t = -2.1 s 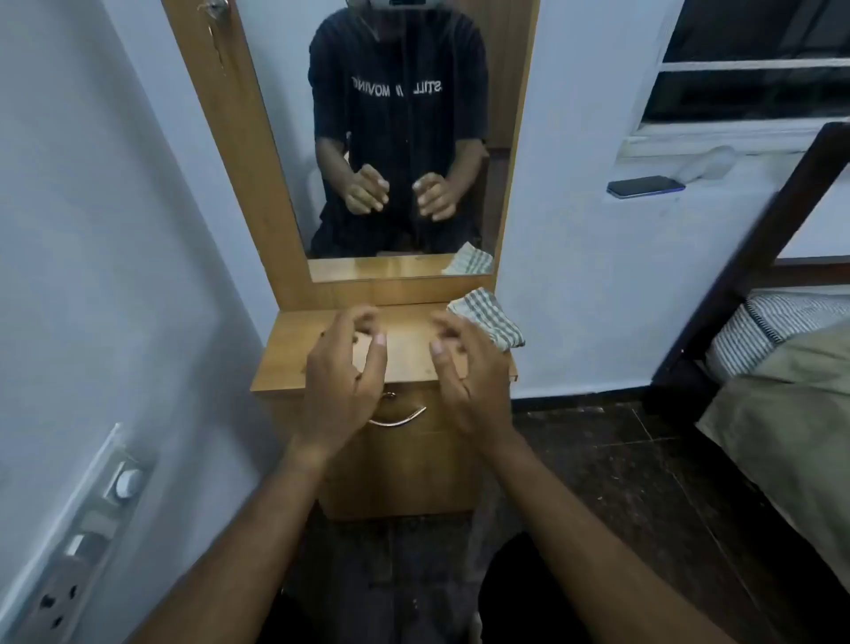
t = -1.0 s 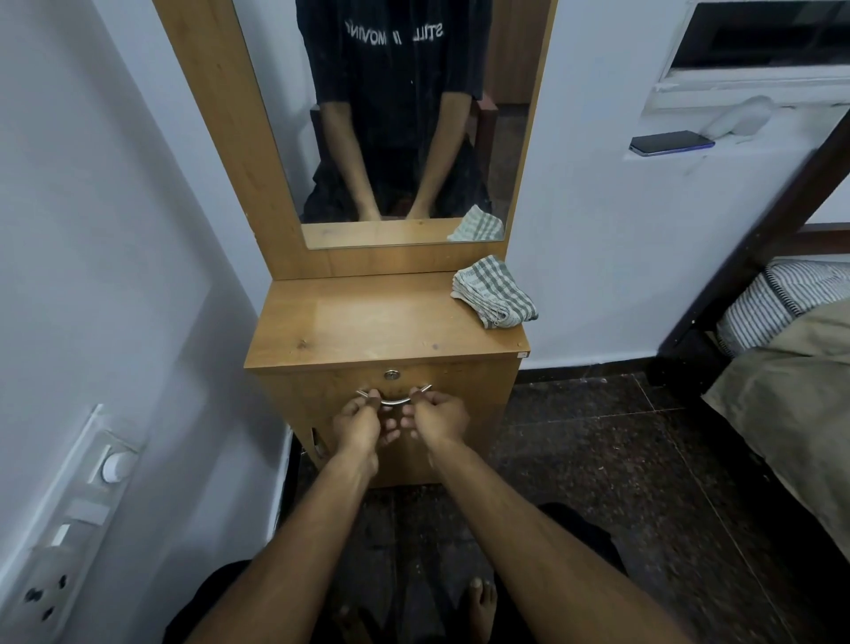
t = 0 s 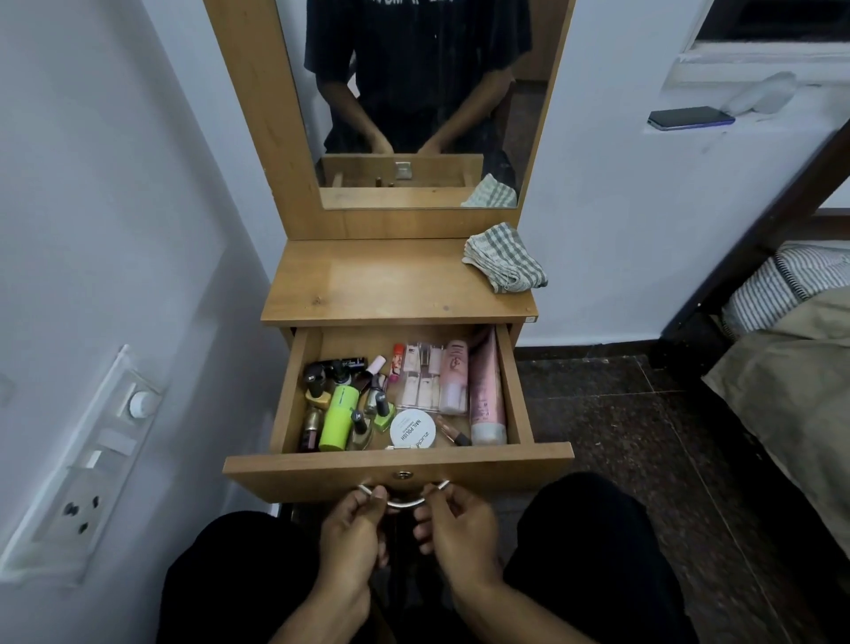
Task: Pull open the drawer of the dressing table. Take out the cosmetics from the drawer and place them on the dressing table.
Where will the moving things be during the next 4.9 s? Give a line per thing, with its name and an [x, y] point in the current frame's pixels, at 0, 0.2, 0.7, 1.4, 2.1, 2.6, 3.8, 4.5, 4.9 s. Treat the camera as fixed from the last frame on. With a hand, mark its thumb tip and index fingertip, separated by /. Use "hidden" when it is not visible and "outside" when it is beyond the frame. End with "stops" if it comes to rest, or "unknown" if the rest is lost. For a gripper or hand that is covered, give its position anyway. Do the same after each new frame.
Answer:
wooden drawer with metal handle: [402, 422] [405, 434] [403, 447] [404, 445] stops
green nail polish with black cap: [384, 413] [384, 413] [384, 413] [384, 413] [384, 413] [378, 456] [323, 251] [306, 229] [311, 229]
beige nail polish with black cap: [360, 429] [360, 429] [360, 429] [360, 429] [360, 429] [360, 429] [304, 454] [320, 444] [326, 430]
left hand: [383, 492]/[386, 506] [384, 515]/[386, 535] [382, 538]/[385, 561] [387, 541]/[395, 550] [356, 427]/[362, 419] [364, 443]/[362, 437] [379, 465]/[374, 449] [379, 454]/[378, 436] [372, 445]/[368, 428]
right hand: [428, 489]/[421, 510] [430, 512]/[422, 531] [430, 535]/[422, 555] [431, 534]/[423, 555] [381, 409]/[383, 407] [373, 429]/[377, 424] [321, 233]/[320, 230] [292, 211]/[301, 205] [337, 265]/[346, 252]

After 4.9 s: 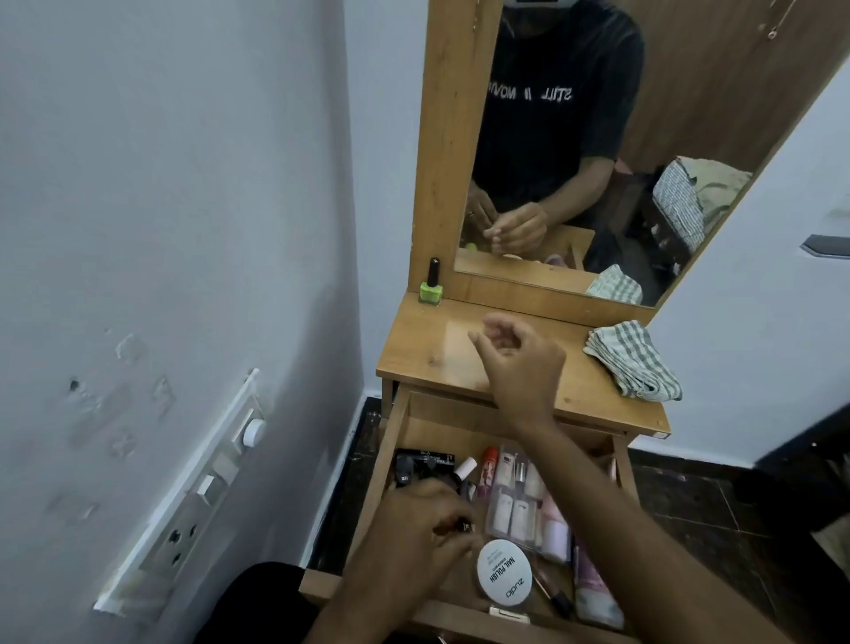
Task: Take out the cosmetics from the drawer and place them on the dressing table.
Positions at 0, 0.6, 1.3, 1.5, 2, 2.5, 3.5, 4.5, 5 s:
beige nail polish with black cap: [461, 527] [443, 318] [433, 295] stops
black nail polish with white label: [422, 473] [422, 473] [422, 473] [422, 473] [422, 473] [417, 475] [468, 300] [457, 292] [455, 291]
yellow nail polish with black cap: [397, 491] [397, 491] [397, 491] [397, 491] [397, 491] [400, 482] [411, 489] stops
left hand: [485, 546]/[483, 524] [465, 294]/[449, 294] [454, 270]/[435, 266] [456, 272]/[435, 268] [443, 427]/[446, 417] [410, 500]/[417, 474] [418, 509]/[421, 493] stops
right hand: [474, 334]/[484, 322] [482, 439]/[486, 437] [479, 438]/[483, 435] [480, 438]/[482, 435] [464, 454]/[464, 448] [431, 478]/[424, 459] [473, 282]/[473, 272] [456, 278]/[461, 260] [474, 300]/[485, 285]

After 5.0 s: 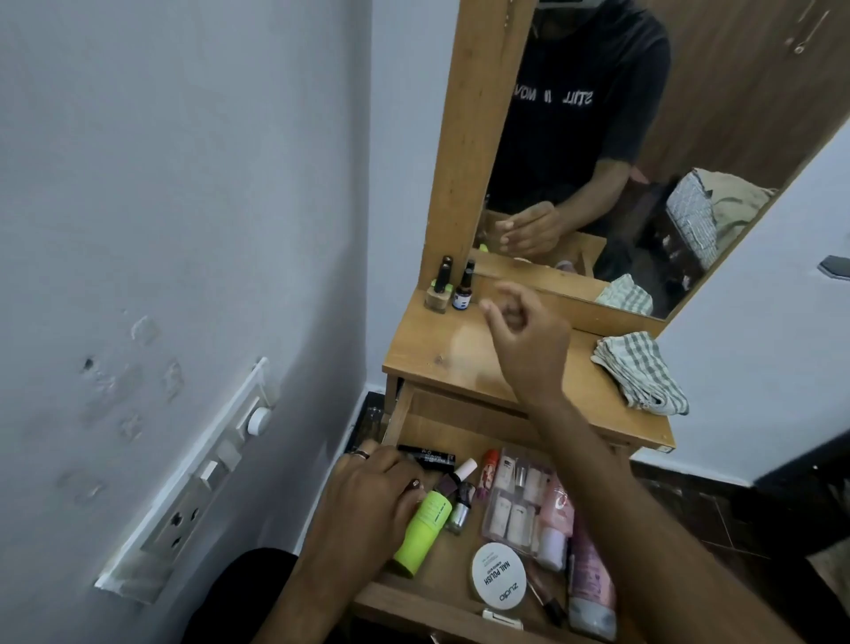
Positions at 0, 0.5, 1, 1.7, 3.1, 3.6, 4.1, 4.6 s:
yellow nail polish with black cap: [414, 486] [445, 388] [461, 305] stops
lime green cylindrical tube: [422, 532] [422, 532] [422, 532] [422, 532] [434, 296] stops
brownish pink nail polish with black cap: [410, 465] [410, 465] [410, 465] [410, 465] hidden hidden hidden [418, 361]
left hand: [420, 505]/[421, 490] [450, 361]/[449, 356] [481, 277]/[471, 272] [465, 333]/[465, 306] [416, 470]/[422, 452] [422, 467]/[422, 441] [426, 466]/[424, 443] [414, 355]/[412, 346]
right hand: [485, 300]/[497, 285] [497, 447]/[487, 448] [494, 453]/[481, 458] [460, 498]/[455, 473] [419, 288]/[439, 281] [413, 286]/[440, 278] [432, 285]/[455, 272] [480, 461]/[488, 461]

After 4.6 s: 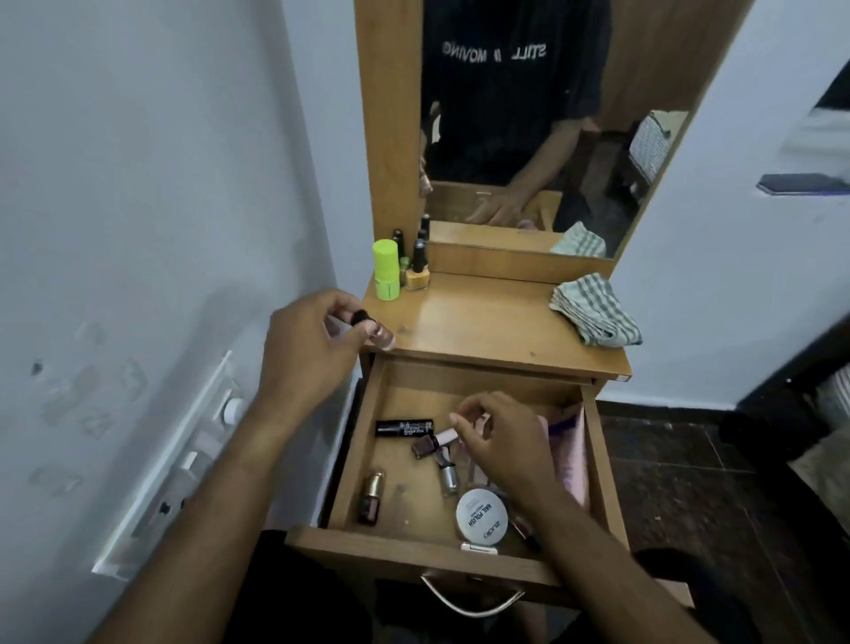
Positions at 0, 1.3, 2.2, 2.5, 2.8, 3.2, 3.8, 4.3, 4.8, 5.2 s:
brownish pink nail polish with black cap: [375, 331] [388, 286] stops
silver nail polish with dark cap: [448, 471] [448, 471] [504, 402] [492, 391] [478, 301] [422, 281] [412, 278] [421, 274] stops
pink lip balm with orange cap: [469, 423] [469, 423] [469, 423] [470, 417] [472, 410] [471, 408] [471, 405] [451, 378] [399, 299] [407, 285]
left hand: [369, 325]/[365, 316] [403, 353]/[395, 340] [449, 424]/[450, 422] [479, 404]/[466, 414] [473, 404]/[458, 419] [475, 414]/[464, 411] [474, 397]/[463, 385] [456, 375]/[452, 371] [400, 296]/[395, 279] [410, 284]/[405, 270]
right hand: [451, 416]/[460, 415] [449, 444]/[465, 447] [481, 407]/[492, 396] [474, 401]/[484, 378] [463, 315]/[471, 295] [412, 292]/[421, 276] [403, 295]/[416, 273] [425, 315]/[442, 285] [429, 317]/[439, 292] [429, 317]/[436, 297]

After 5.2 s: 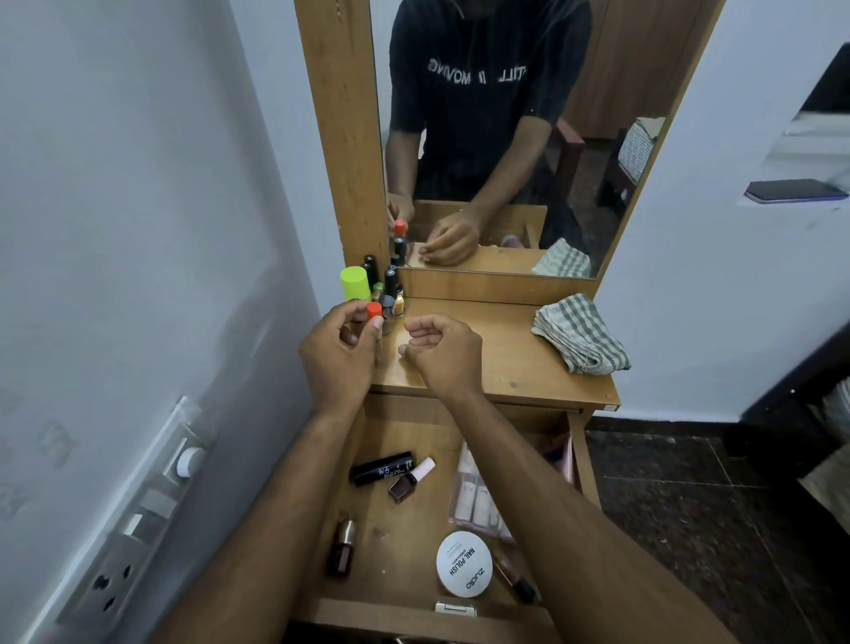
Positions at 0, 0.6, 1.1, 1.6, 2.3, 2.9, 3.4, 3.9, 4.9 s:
black tube with white lettering: [382, 467] [382, 467] [382, 467] [382, 467] [403, 467] [343, 359] [346, 335] stops
maroon nail polish with white cap: [412, 479] [412, 479] [412, 479] [412, 479] [412, 479] [412, 479] [405, 487] [411, 485] [402, 365]
left hand: [376, 318]/[371, 303] [374, 318]/[365, 307] [374, 341]/[367, 331] [391, 418]/[392, 416] [420, 463]/[390, 467] [351, 362]/[331, 344] [358, 334]/[334, 319] [368, 334]/[339, 321] [350, 430]/[351, 428]
right hand: [401, 350]/[407, 329] [384, 352]/[399, 325] [398, 333]/[403, 311] [375, 329]/[387, 305] [373, 332]/[406, 295] [426, 409]/[417, 402] [411, 490]/[395, 469] [412, 495]/[396, 475] [385, 384]/[394, 375]

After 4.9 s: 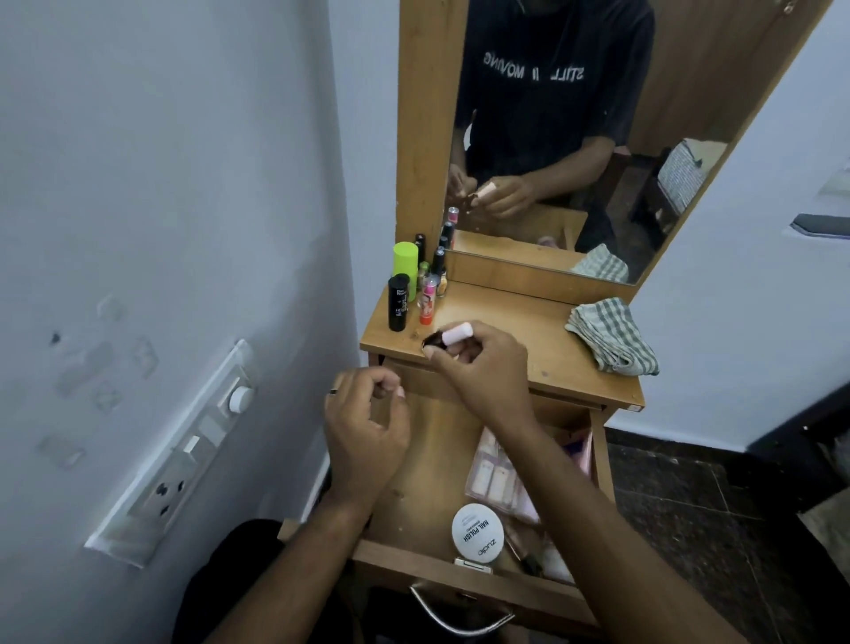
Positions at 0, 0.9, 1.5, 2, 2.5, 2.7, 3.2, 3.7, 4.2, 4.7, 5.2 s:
maroon nail polish with white cap: [448, 337] [412, 311] stops
pink bottle with translucent cap: [541, 481] [541, 481] [541, 481] [541, 481] [541, 481] [538, 474] [531, 427] [554, 331] [555, 308] [569, 324] [569, 324]
left hand: [394, 390]/[395, 388] [396, 405]/[403, 405] [420, 427]/[424, 428] [477, 460]/[467, 461] [488, 455]/[475, 462] [483, 459]/[474, 464] [473, 444]/[467, 456] [471, 436]/[467, 452] [473, 441]/[471, 456] [481, 450]/[464, 457] [485, 449]/[474, 466]
right hand: [429, 353]/[438, 345] [401, 330]/[417, 318] [502, 398]/[511, 392] [528, 467]/[530, 466] [534, 465]/[543, 462] [509, 468]/[532, 459] [513, 444]/[530, 404] [537, 332]/[562, 321] [558, 322]/[561, 317] [539, 451]/[547, 450] [514, 470]/[527, 478]

